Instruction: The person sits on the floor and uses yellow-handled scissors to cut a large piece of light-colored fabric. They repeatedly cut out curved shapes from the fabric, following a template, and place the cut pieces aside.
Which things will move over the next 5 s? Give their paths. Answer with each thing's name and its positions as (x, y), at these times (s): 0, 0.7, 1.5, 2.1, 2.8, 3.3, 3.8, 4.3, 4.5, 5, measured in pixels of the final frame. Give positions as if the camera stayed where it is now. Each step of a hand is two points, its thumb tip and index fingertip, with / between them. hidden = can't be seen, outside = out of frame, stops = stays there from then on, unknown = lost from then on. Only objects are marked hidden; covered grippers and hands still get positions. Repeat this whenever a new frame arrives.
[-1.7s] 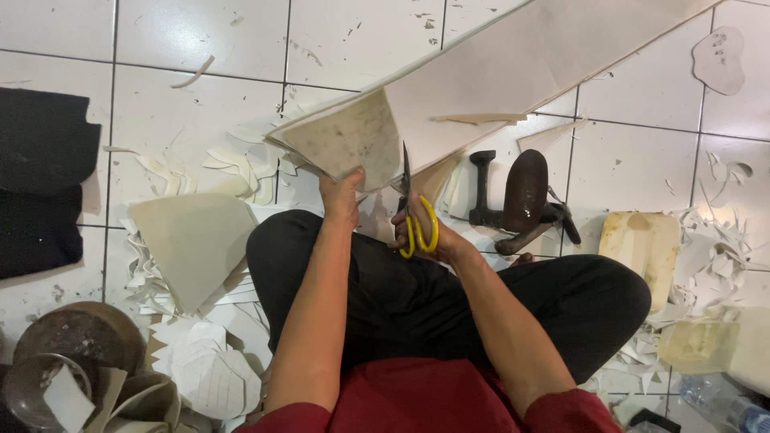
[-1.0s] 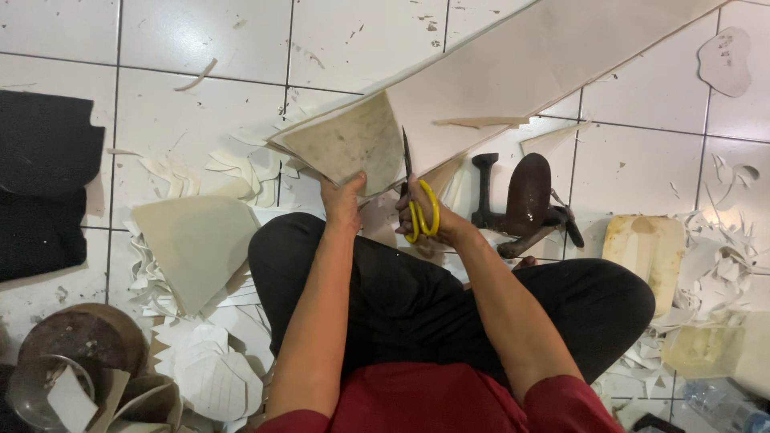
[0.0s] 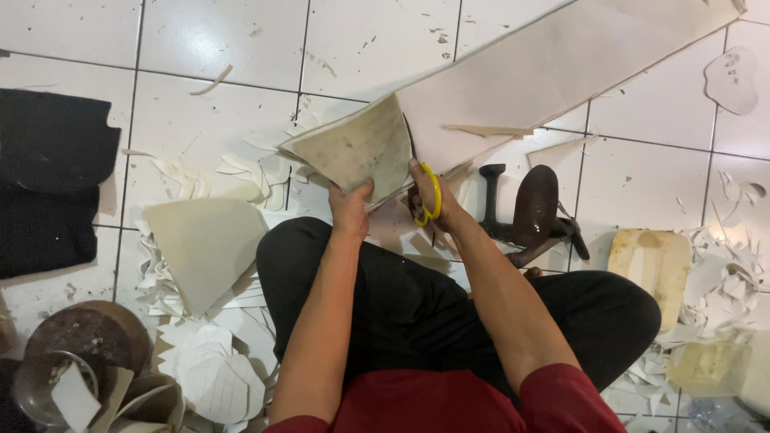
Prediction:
yellow-handled scissors: (421, 178) (419, 154) (417, 141) (462, 184) (488, 218) (444, 280) (420, 288) (417, 284) (415, 285) (425, 286)
stained curved template: (360, 149) (359, 148) (355, 151) (364, 208) (407, 289) (301, 135) (290, 129) (287, 124) (278, 127) (307, 131)
long folded light fabric strip: (544, 72) (544, 69) (567, 68) stops
stack of curved fabric cutouts: hidden hidden (351, 146) (356, 203) (398, 285) (301, 139) (291, 133) (289, 128) (280, 131) (307, 135)
left hand: (371, 175)/(347, 168) (370, 177)/(346, 168) (370, 178)/(345, 167) (305, 265)/(319, 210) (377, 316)/(382, 296) (322, 192)/(306, 158) (324, 200)/(303, 172) (323, 198)/(301, 171) (319, 203)/(300, 174) (336, 204)/(320, 176)
right hand: (411, 161)/(406, 186) (399, 139)/(396, 160) (403, 124)/(401, 159) (410, 212)/(437, 197) (461, 250)/(469, 238) (441, 273)/(428, 269) (415, 294)/(393, 298) (414, 295)/(387, 306) (410, 297)/(387, 313) (419, 273)/(402, 302)

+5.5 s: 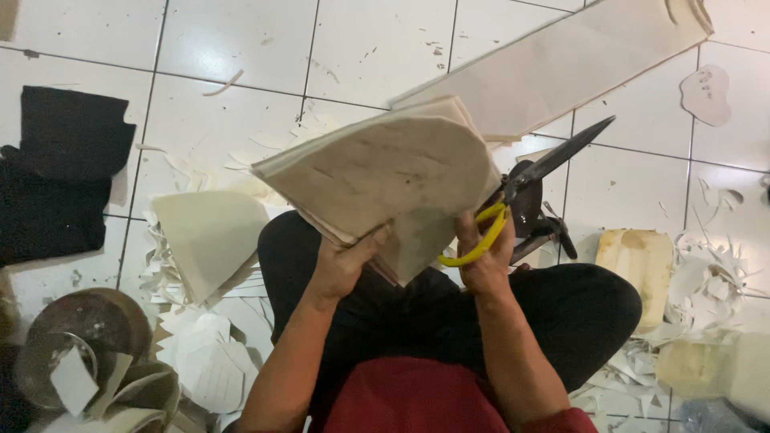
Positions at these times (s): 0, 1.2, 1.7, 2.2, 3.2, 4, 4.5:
yellow-handled scissors: (510, 195) (450, 240) (448, 241) (454, 243) (452, 252) (451, 252) (444, 255)
stained curved template: (387, 186) (369, 189) (354, 185) (347, 198) (334, 220) (341, 232) (342, 241)
stack of curved fabric cutouts: (383, 183) (359, 179) (348, 177) (341, 192) (329, 214) (336, 226) (335, 236)
left hand: (388, 235)/(378, 198) (343, 226)/(326, 184) (333, 216)/(323, 182) (318, 225)/(321, 200) (313, 230)/(315, 191) (312, 237)/(324, 209) (313, 246)/(323, 216)
right hand: (457, 211)/(465, 184) (440, 251)/(418, 248) (443, 243)/(430, 263) (443, 244)/(431, 259) (443, 264)/(450, 274) (444, 265)/(438, 255) (437, 273)/(440, 261)

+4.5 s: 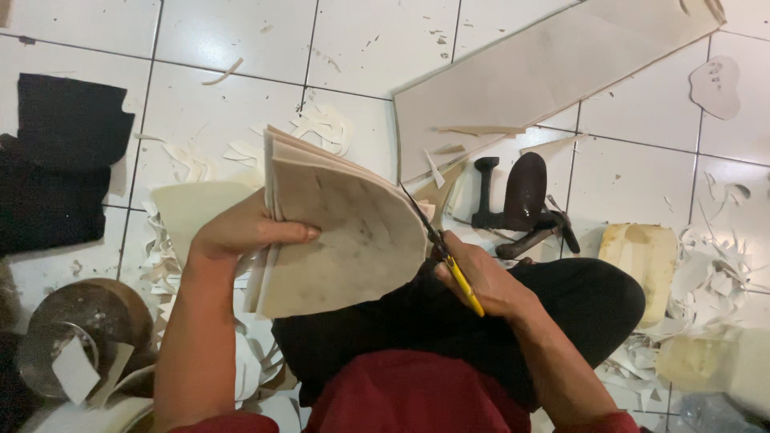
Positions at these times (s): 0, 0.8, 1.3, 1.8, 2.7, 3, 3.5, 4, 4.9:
yellow-handled scissors: (444, 250) (456, 233) (502, 225) (482, 230) (572, 192) (562, 188) (570, 176) (596, 178) (620, 184)
stained curved template: (340, 235) (358, 246) (410, 241) (407, 249) (509, 205) (493, 204) (496, 197) (520, 189) (542, 187)
long folded light fabric strip: (555, 72) (555, 72) (555, 72) (555, 72) (555, 72) (555, 72) (555, 72) (555, 72) (528, 73)
stack of curved fabric cutouts: (334, 230) (353, 242) (244, 216) (186, 223) (201, 231) stops
left hand: (311, 240)/(322, 209) (331, 242)/(339, 236) (222, 231)/(215, 203) (159, 225)/(135, 217) (411, 217)/(403, 201) (414, 196)/(399, 181) (439, 234)/(445, 204) (417, 174)/(391, 164) (358, 144)/(353, 133)
right hand: (437, 267)/(440, 256) (424, 248)/(439, 244) (463, 238)/(476, 238) (447, 245)/(461, 245) (545, 210)/(567, 208) (541, 203)/(554, 205) (536, 183)/(549, 189) (563, 183)/(579, 190) (583, 186)/(603, 196)

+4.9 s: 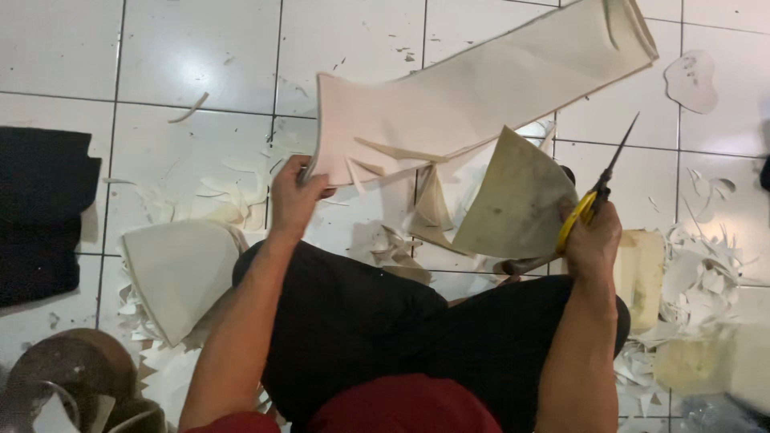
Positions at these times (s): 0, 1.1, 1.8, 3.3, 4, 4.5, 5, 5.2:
yellow-handled scissors: (594, 195) (629, 205) (504, 229) (343, 120) stops
stained curved template: (517, 202) (548, 186) (450, 291) (290, 154) (289, 154) (288, 153) (285, 150) (286, 147)
long folded light fabric strip: (487, 94) (434, 114) (415, 124) (411, 104) stops
left hand: (324, 175)/(319, 164) (312, 191)/(320, 185) (438, 293)/(440, 260) (259, 185)/(245, 181) (261, 189)/(241, 184) (263, 185)/(242, 187) (262, 168)/(247, 179) (287, 162)/(276, 174)
right hand: (558, 200)/(579, 208) (603, 200)/(616, 217) (480, 258)/(494, 241) (329, 149)/(349, 137) (333, 145)/(352, 136) (341, 142)/(353, 137) stops

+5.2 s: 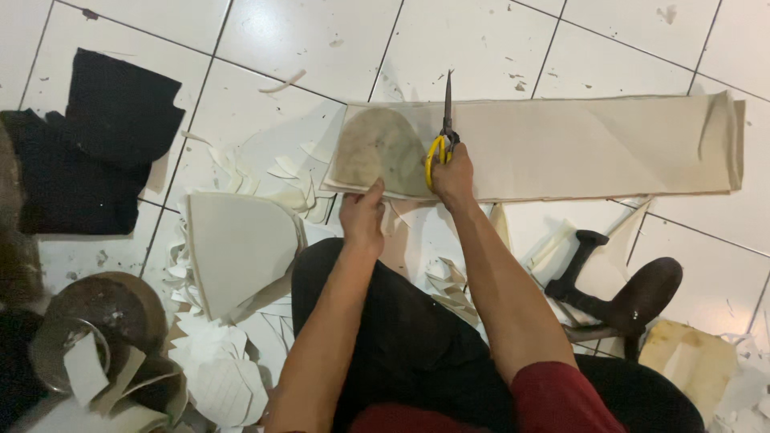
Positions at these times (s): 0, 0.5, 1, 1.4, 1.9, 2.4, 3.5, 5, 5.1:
yellow-handled scissors: (444, 140) (453, 144) (468, 246) (459, 266) (445, 236) (442, 234) (434, 210) (425, 185) (425, 185)
stained curved template: (379, 154) (378, 156) (362, 158) (363, 157) (362, 158) (360, 158) stops
long folded light fabric strip: (534, 147) (534, 149) (514, 154) (516, 153) stops
left hand: (383, 175)/(362, 178) (384, 179)/(373, 186) (394, 173)/(380, 182) (407, 179)/(397, 182) (405, 179)/(396, 182) (404, 182)/(394, 183) (390, 176)/(376, 181) (389, 172)/(378, 171) (389, 173)/(376, 171)
right hand: (431, 159)/(443, 156) (434, 159)/(449, 160) (453, 253)/(466, 258) (457, 256)/(445, 284) (441, 225)/(432, 252) (430, 227)/(430, 256) (426, 196)/(420, 230) (413, 174)/(417, 208) (411, 179)/(416, 210)

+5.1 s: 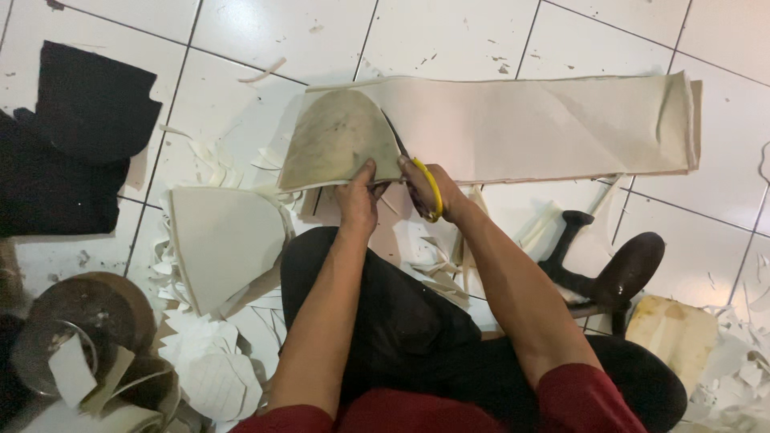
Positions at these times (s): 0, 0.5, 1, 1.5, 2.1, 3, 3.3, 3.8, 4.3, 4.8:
yellow-handled scissors: (411, 168) (409, 153) (406, 148) (402, 131) (487, 172) (515, 320) (515, 317) (526, 343) (514, 325) (531, 340)
stained curved template: (339, 142) (341, 139) (341, 137) (341, 141) (370, 201) (423, 269) (415, 263) (408, 276) (402, 273) (412, 290)
long folded light fabric strip: (498, 130) (502, 129) (514, 128) (554, 131) stops
stack of curved fabric cutouts: hidden hidden hidden (343, 136) (374, 194) (421, 255) (414, 250) (407, 266) (401, 265) (411, 281)
left hand: (374, 158)/(362, 157) (376, 160)/(365, 158) (374, 160)/(364, 158) (373, 165)/(362, 161) (386, 253)/(371, 211) (414, 298)/(412, 263) (402, 294)/(400, 261) (397, 295)/(400, 261) (389, 295)/(390, 245) (395, 300)/(403, 245)
right hand: (397, 163)/(403, 194) (395, 145)/(397, 179) (392, 142)/(389, 172) (388, 123)/(394, 159) (433, 193)/(466, 184) (510, 328)/(477, 312) (506, 326)/(485, 334) (521, 360)/(490, 331) (509, 333)/(507, 349) (532, 358)/(502, 335)

